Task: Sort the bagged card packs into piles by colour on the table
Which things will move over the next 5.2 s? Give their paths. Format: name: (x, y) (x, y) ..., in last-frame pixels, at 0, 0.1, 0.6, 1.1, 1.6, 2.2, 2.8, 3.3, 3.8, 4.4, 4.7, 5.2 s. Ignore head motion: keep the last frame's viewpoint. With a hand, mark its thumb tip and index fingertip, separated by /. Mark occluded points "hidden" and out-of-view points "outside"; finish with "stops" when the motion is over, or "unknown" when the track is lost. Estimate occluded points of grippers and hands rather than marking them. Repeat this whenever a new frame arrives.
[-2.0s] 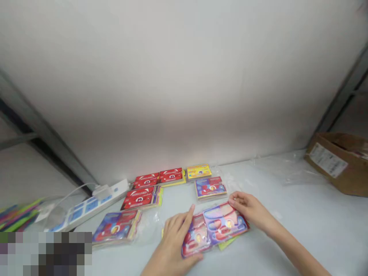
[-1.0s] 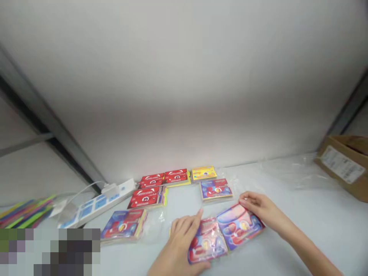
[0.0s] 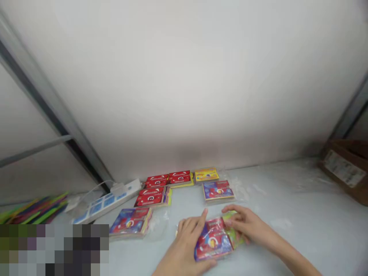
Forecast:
clear plastic bag of cards: (208, 240) (209, 240) (209, 238) (197, 226) (196, 223) (198, 226) (197, 228) (209, 236) (206, 236) (198, 229) (198, 229) (200, 232)
blue and red card: (213, 239) (213, 239) (213, 237) (201, 225) (199, 222) (201, 225) (200, 227) hidden hidden hidden hidden hidden
lime green card: (236, 232) (236, 232) (236, 232) (235, 226) (233, 224) (235, 207) (230, 219) (216, 233) (210, 233) (201, 228) (201, 228) (202, 232)
lime green card: hidden hidden hidden hidden (237, 233) (237, 233) (237, 233) (237, 233) (237, 233) (237, 227) (237, 224) (235, 212)
left hand: (211, 269)/(208, 212) (211, 269)/(207, 212) (211, 261)/(205, 208) (200, 239)/(193, 199) (198, 235)/(190, 199) (201, 243)/(194, 201) (202, 244)/(195, 201) (209, 261)/(206, 209) (210, 261)/(207, 210) (201, 246)/(197, 201) (201, 245)/(197, 202) (205, 252)/(201, 203)
right hand: (224, 221)/(222, 215) (224, 227)/(219, 218) (228, 223)/(222, 215) (245, 224)/(240, 211) (244, 216)/(245, 212) (245, 194)/(247, 199) (236, 202)/(240, 207) (226, 215)/(224, 216) (226, 225)/(216, 211) unknown

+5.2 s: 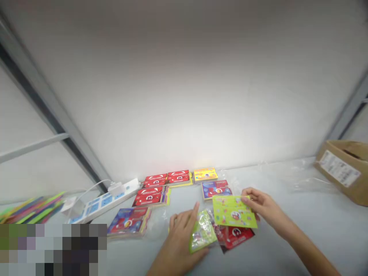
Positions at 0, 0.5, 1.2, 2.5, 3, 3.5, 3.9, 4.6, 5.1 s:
clear plastic bag of cards: (199, 232) (201, 233) (206, 237) (201, 227) (200, 227) (200, 227) (199, 232) (202, 239) (200, 235)
lime green card: (235, 212) (232, 223) (213, 236) (206, 225) (203, 225) (201, 227) (200, 232) hidden hidden
red card: (235, 235) (235, 235) (235, 235) (237, 207) (235, 217) (228, 218) (229, 224) (207, 237) (204, 232)
left hand: (204, 252)/(200, 203) (204, 257)/(200, 205) (207, 263)/(205, 208) (204, 249)/(198, 204) (205, 245)/(197, 202) (203, 245)/(196, 202) (204, 255)/(199, 206) (210, 264)/(205, 209) (206, 258)/(204, 208)
right hand: (241, 198)/(243, 201) (235, 202)/(235, 209) (227, 221)/(216, 212) (242, 198)/(246, 201) (238, 203)/(242, 210) (232, 201)/(231, 209) (231, 205)/(235, 218) (219, 231)/(208, 219) (219, 231)/(210, 213)

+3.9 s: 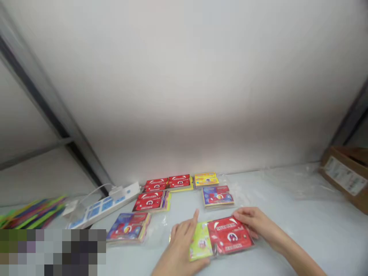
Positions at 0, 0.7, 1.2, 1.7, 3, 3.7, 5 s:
clear plastic bag of cards: (200, 241) (203, 248) (201, 243) (201, 242) (200, 243) (189, 242) (195, 231)
red card: (230, 235) (207, 248) (204, 243) (204, 243) (201, 243) (189, 241) (196, 230)
left hand: (205, 265)/(199, 212) (211, 274)/(206, 216) (207, 268)/(205, 215) (204, 265)/(205, 213) (205, 272)/(203, 215) (190, 270)/(188, 222) (201, 253)/(193, 220)
right hand: (232, 213)/(237, 226) (220, 241)/(209, 227) (220, 240)/(210, 221) (218, 240)/(210, 228) (278, 234)/(277, 234) (274, 221)/(272, 224) (221, 210)/(223, 224)

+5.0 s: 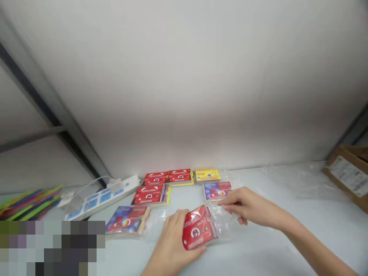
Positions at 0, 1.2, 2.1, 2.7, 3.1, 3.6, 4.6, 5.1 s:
clear plastic bag of cards: (197, 228) (196, 227) (200, 231) (200, 232) (203, 236) (203, 235) (205, 234) (206, 237)
red card: (197, 228) (198, 227) (201, 231) (202, 232) (204, 236) (205, 235) (207, 233) (208, 236)
left hand: (201, 249)/(193, 216) (201, 247)/(193, 214) (204, 255)/(197, 217) (205, 257)/(198, 218) (207, 262)/(200, 220) (207, 265)/(201, 220) (207, 251)/(201, 216) (205, 250)/(203, 219)
right hand: (225, 208)/(227, 222) (256, 219)/(250, 213) (255, 214)/(250, 209) (266, 220)/(260, 219) (254, 217)/(245, 207) (292, 251)/(290, 256) (243, 222)/(238, 223) (233, 236)/(229, 235)

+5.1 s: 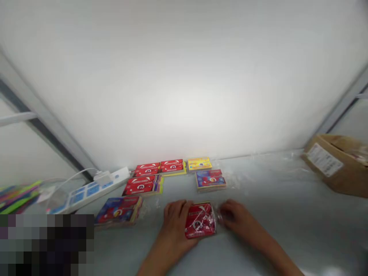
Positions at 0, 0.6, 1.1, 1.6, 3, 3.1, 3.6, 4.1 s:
clear plastic bag of cards: (198, 221) (198, 219) (196, 219) (196, 218) (198, 217) (198, 219) (192, 214) (191, 214)
red card: (200, 220) (199, 219) (198, 219) (197, 218) (199, 217) (199, 219) (193, 214) (191, 213)
left hand: (197, 233)/(195, 205) (198, 231)/(194, 204) (198, 230)/(195, 203) (198, 232)/(195, 204) (196, 229)/(194, 202) (197, 230)/(196, 202) (193, 228)/(190, 200) (192, 230)/(188, 201)
right hand: (222, 218)/(218, 217) (222, 218)/(219, 218) (222, 217)/(217, 217) (222, 222)/(216, 217) (226, 210)/(222, 211) (225, 210)/(222, 212) (237, 193)/(233, 185) (248, 195)/(246, 197)

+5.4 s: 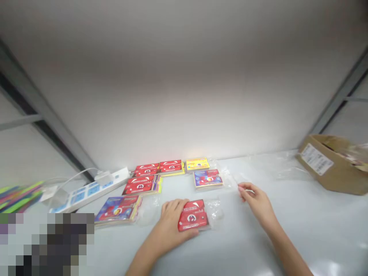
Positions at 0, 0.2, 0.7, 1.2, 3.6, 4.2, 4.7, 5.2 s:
clear plastic bag of cards: (191, 215) (192, 216) (177, 210) (199, 220) (174, 187) stops
red card: (193, 215) (193, 216) (178, 209) (199, 220) (174, 186) stops
red-topped stack of cards: (142, 185) (142, 185) (142, 185) (142, 185) hidden hidden (136, 183) (168, 241)
left hand: (198, 235)/(191, 203) (197, 235)/(192, 204) (177, 231)/(177, 194) (203, 253)/(197, 202) unknown
right hand: (239, 187)/(239, 187) (241, 188)/(240, 188) (242, 187)/(240, 183) (213, 208)/(204, 193) (205, 212)/(199, 215) (207, 205)/(202, 210) (207, 205)/(201, 210) (206, 202)/(201, 207)

